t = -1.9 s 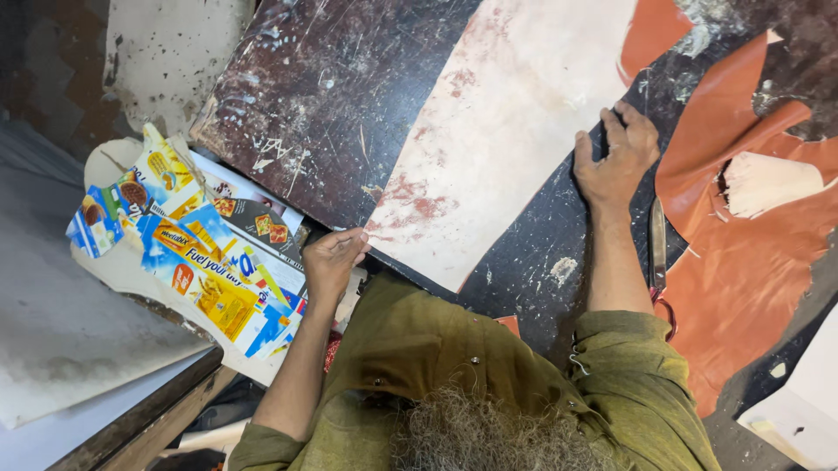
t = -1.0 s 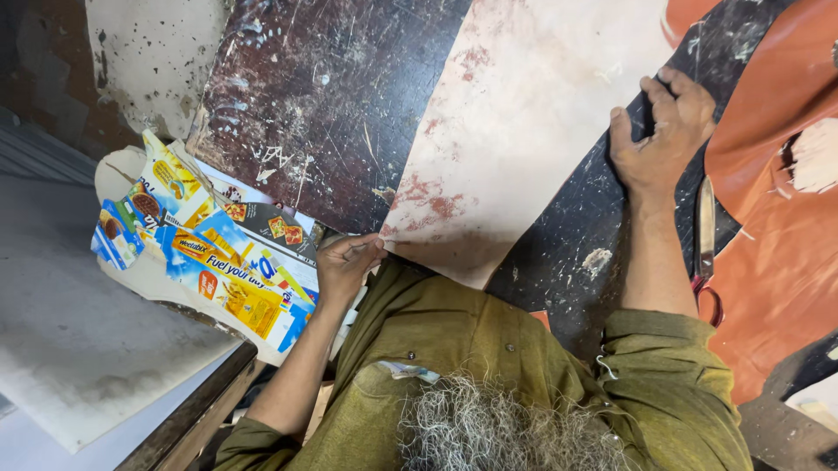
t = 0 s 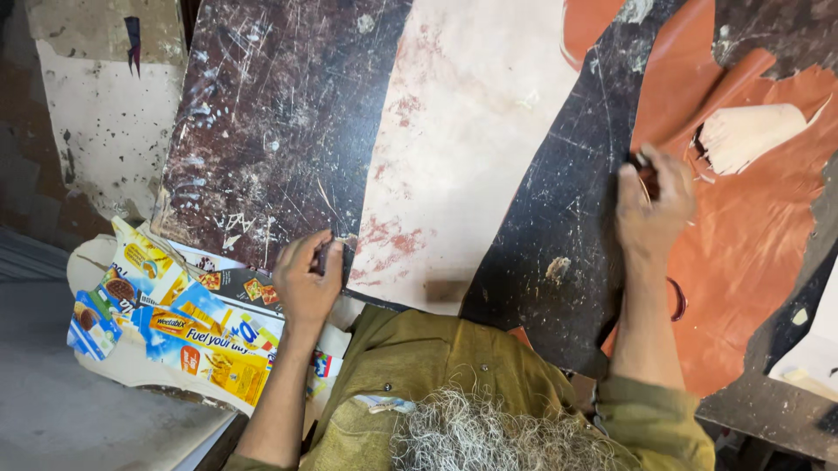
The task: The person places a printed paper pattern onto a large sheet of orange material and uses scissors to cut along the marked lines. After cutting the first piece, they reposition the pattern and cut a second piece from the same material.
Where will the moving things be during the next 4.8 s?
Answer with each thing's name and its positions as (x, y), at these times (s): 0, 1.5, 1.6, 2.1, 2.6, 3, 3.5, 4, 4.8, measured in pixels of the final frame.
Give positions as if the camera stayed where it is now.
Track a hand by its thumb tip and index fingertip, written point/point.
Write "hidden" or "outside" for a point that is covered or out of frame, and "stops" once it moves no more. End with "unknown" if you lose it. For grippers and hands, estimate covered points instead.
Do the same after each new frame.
pale sleeve-shaped pattern piece with orange leather layer: (461, 137) (470, 85) (468, 83) (472, 105) (472, 105) (428, 181) (419, 210) (444, 190) (468, 89)
red-handled scissors: (668, 268) (615, 177) (614, 189) (617, 221) (627, 211) (624, 200) (624, 204) (622, 209) (623, 144)
left hand: (342, 246)/(331, 230) (509, 141)/(508, 77) (510, 140)/(507, 77) (527, 102)/(527, 35) (527, 101)/(517, 45) (411, 236)/(422, 171) (409, 228)/(419, 169) (411, 225)/(414, 162) (501, 104)/(495, 47)
right hand: (631, 169)/(643, 155) (634, 199)/(621, 219) (632, 214)/(621, 230) (624, 244)/(618, 261) (651, 232)/(626, 250) (629, 221)/(610, 236) (632, 218)/(618, 230) (631, 214)/(616, 230) (650, 154)/(626, 183)

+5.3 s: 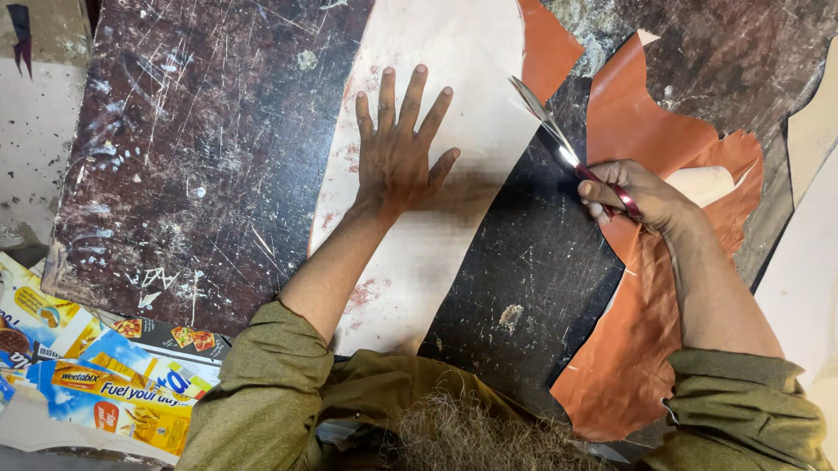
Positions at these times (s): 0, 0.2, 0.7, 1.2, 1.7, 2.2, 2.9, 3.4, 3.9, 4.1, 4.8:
pale sleeve-shaped pattern piece with orange leather layer: (419, 157) (417, 159) (411, 161) (406, 161) (409, 154) (421, 148) (426, 134) (424, 128) (431, 129) (424, 158) (448, 264)
red-handled scissors: (574, 157) (568, 163) (526, 183) (521, 152) (534, 130) (553, 96) (555, 66) (567, 56) (567, 39) (570, 77) (575, 262)
left hand: (453, 150)/(445, 90) (454, 151)/(444, 91) (457, 150)/(447, 88) (457, 152)/(448, 87) (456, 153)/(447, 88) (456, 157)/(445, 89) (451, 160)/(444, 94) (453, 158)/(444, 94) (452, 157)/(444, 94) (453, 151)/(445, 84) (458, 276)/(441, 248)
right hand: (578, 188)/(590, 204) (570, 194)/(582, 209) (516, 190)/(516, 221) (509, 163)/(509, 198) (521, 136)/(526, 172) (541, 116)/(553, 142) (546, 92)/(559, 117) (560, 85)/(573, 107) (557, 86)/(588, 95) (555, 98)/(570, 124) (558, 276)/(555, 288)

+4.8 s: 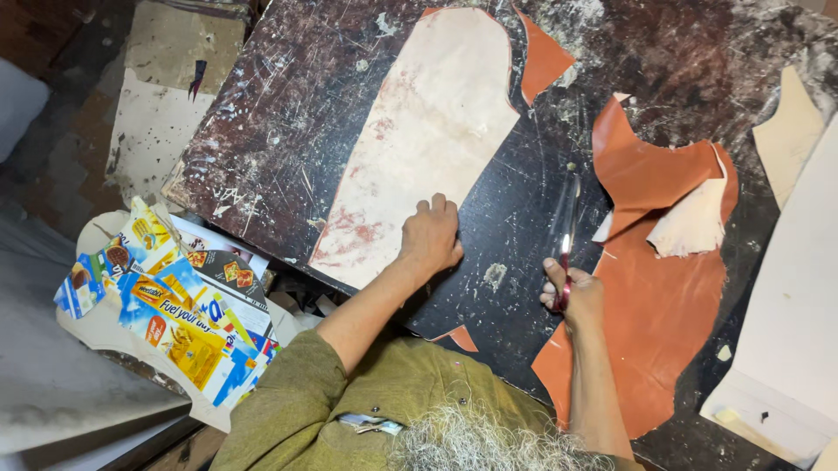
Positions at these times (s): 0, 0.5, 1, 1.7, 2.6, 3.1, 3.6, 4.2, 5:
pale sleeve-shaped pattern piece with orange leather layer: (419, 147) (416, 149) (428, 140) (431, 123) (433, 129) (433, 126) (426, 137) (425, 144) (437, 163)
red-handled scissors: (566, 251) (515, 251) (531, 240) (523, 166) (531, 141) (543, 141) (542, 128) (589, 155) (589, 155)
left hand: (457, 244)/(445, 217) (489, 164)/(496, 129) (494, 172)/(492, 135) (475, 154)/(480, 138) (475, 162)/(482, 145) (475, 162)/(482, 144) (476, 159)/(482, 142) (489, 157)/(489, 143) (350, 251)/(333, 241)
right hand: (549, 261)/(549, 277) (539, 253)/(519, 282) (553, 247)/(531, 272) (506, 177)/(507, 202) (519, 148)/(518, 177) (530, 148)/(539, 177) (531, 135)/(539, 165) (525, 133)/(528, 141) (509, 121)/(528, 114)

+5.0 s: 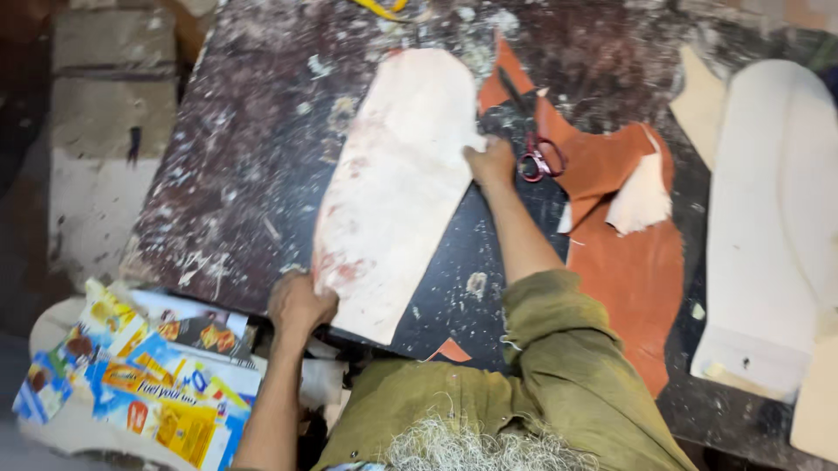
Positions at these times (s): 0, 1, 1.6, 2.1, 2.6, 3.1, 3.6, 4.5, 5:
pale sleeve-shaped pattern piece with orange leather layer: (395, 190) (373, 241) (355, 244) stops
red-handled scissors: (530, 133) (530, 133) (530, 133) (530, 133) (530, 133) (539, 148) (542, 331) (533, 291) (533, 273)
left hand: (326, 293)/(306, 287) (209, 197)/(206, 193) (219, 197)/(210, 191) (218, 198)/(208, 190) (308, 240)/(303, 231) (478, 308)/(479, 288) (478, 300)/(484, 285) stops
right hand: (455, 138)/(471, 128) (505, 283)/(510, 279) (496, 288)/(507, 280) (498, 287)/(507, 281) (534, 192)/(537, 180) (531, 152)/(529, 163) (533, 369)/(534, 375) (520, 311)/(542, 332) (527, 300)/(555, 312)

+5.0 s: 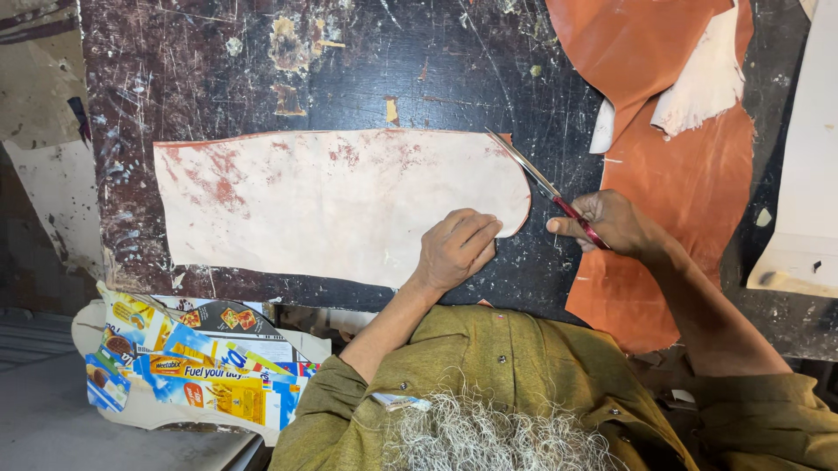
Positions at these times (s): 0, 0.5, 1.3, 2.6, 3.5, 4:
pale sleeve-shaped pattern piece with orange leather layer: (344, 203) (346, 195) (353, 172) (273, 182) (285, 118) (579, 71)
red-handled scissors: (557, 196) (576, 189) (597, 159) (590, 164) (707, 260) (690, 261)
tiny orange leather corner scrap: (505, 137) (526, 124) (554, 111) stops
left hand: (493, 238)/(498, 225) (491, 234)/(494, 224) (491, 220)/(493, 208) (217, 190)/(151, 187) (282, 128)/(265, 86) (630, 73)/outside
right hand: (551, 229)/(585, 238) (563, 229)/(601, 235) (581, 205)/(608, 208) (571, 215)/(595, 217) (688, 298)/(714, 287) (772, 294)/(794, 284)

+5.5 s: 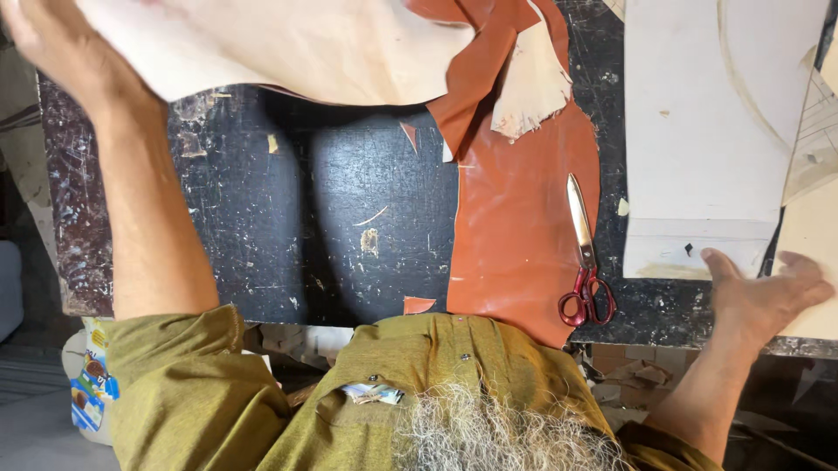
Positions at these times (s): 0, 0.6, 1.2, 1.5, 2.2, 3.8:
red-handled scissors: (585, 259) (593, 256) (644, 240) stops
large orange leather sheet: (517, 170) (517, 170) (528, 181) (470, 172) (400, 206) (376, 208)
right hand: (710, 257)/(786, 264) (581, 283)/(619, 277) (544, 341)/(547, 351) (532, 331)/(528, 357) (557, 236)/(573, 260) (797, 181)/(832, 175)

